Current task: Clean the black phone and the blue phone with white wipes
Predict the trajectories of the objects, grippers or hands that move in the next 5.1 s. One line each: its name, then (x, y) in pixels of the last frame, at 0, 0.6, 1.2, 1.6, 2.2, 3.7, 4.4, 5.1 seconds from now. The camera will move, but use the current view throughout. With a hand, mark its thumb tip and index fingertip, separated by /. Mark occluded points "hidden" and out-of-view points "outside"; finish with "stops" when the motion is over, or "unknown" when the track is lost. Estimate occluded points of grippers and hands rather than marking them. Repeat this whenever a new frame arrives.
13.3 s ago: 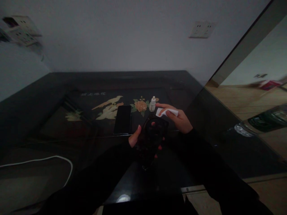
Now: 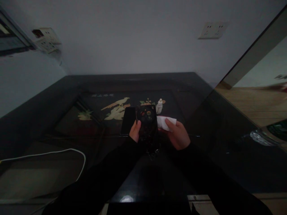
black phone case with charm: (148, 125) (150, 123) (150, 128) (149, 128) (150, 122) (145, 112) stops
dark blue smartphone: (129, 121) (129, 121) (129, 121) (129, 121) (129, 121) (144, 132) (145, 135) (142, 132)
white wipe: (165, 122) (163, 129) (162, 124) (173, 115) (169, 116) (171, 114) (159, 144) (153, 128)
left hand: (140, 119)/(143, 115) (157, 134)/(151, 119) (138, 119)/(155, 119) (143, 120)/(143, 115) (145, 118)/(141, 104) (144, 132)/(139, 118) (135, 122)/(144, 119) (146, 131)/(143, 131)
right hand: (165, 119)/(160, 118) (155, 129)/(153, 126) (164, 127)/(155, 117) (172, 115)/(169, 111) (169, 115)/(165, 113) (171, 116)/(167, 110) (159, 144)/(149, 137) (153, 126)/(151, 125)

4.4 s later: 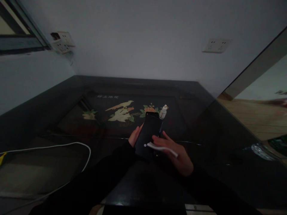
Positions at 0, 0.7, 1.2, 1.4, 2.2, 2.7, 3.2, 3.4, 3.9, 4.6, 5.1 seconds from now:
dark blue smartphone: (148, 139) (146, 135) (146, 134) (147, 134) (143, 133) (150, 142) (148, 141) (150, 140) (150, 141) (147, 134) (148, 138)
white wipe: (162, 149) (157, 132) (154, 135) (155, 135) (155, 137) (155, 123) (155, 123) (142, 142) (150, 125) (154, 150) (153, 129)
left hand: (138, 125)/(147, 123) (149, 135)/(146, 135) (149, 136)/(146, 136) (149, 136)/(146, 136) (147, 133)/(145, 135) (144, 127)/(152, 126) (136, 124)/(151, 124) (134, 123)/(151, 125) (133, 125)/(150, 123) (132, 122)/(146, 120) (135, 125)/(145, 121)
right hand: (162, 149)/(153, 141) (157, 131)/(155, 130) (154, 135)/(151, 134) (154, 134)/(151, 131) (154, 136)/(151, 135) (161, 129)/(151, 121) (156, 138)/(147, 128) (152, 150)/(140, 141) (154, 140)/(143, 129) (163, 162)/(150, 152) (150, 152)/(148, 131)

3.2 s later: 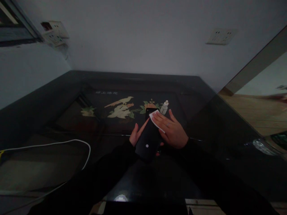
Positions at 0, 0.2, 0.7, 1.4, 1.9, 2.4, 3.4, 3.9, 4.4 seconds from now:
dark blue smartphone: (149, 138) (151, 138) (151, 138) (147, 131) (149, 135) (150, 133) (150, 136) (149, 137) (147, 134)
white wipe: (156, 119) (143, 139) (151, 122) (155, 148) (154, 126) (144, 146) (152, 123) (150, 121) (162, 121)
left hand: (136, 121)/(151, 121) (135, 120)/(152, 122) (133, 122)/(151, 120) (132, 119)/(146, 117) (135, 122)/(145, 118) (136, 122)/(143, 119) (134, 123)/(147, 119) (137, 122)/(146, 119) (136, 127)/(144, 117)
right hand: (157, 135)/(147, 124) (153, 147)/(140, 138) (155, 137)/(144, 126) (164, 159)/(151, 149) (151, 149)/(149, 128) (147, 168)/(141, 140) (147, 149)/(146, 124) (145, 141)/(144, 119) (158, 138)/(158, 118)

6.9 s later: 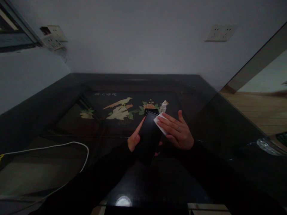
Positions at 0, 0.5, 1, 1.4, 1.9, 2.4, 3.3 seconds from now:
dark blue smartphone: (148, 136) (151, 141) (150, 139) (151, 140) (150, 141) (148, 137) (145, 131)
white wipe: (161, 123) (157, 124) (161, 124) (156, 124) (152, 128) (146, 134) (139, 153)
left hand: (139, 134)/(144, 119) (141, 137)/(149, 123) (135, 124)/(148, 120) (134, 124)/(152, 123) (132, 124)/(152, 123) unknown
right hand: (166, 137)/(158, 123) (158, 144)/(152, 126) (155, 147)/(153, 123) (153, 149)/(149, 125) (150, 157)/(146, 129) (147, 170)/(140, 138) (147, 166)/(137, 158)

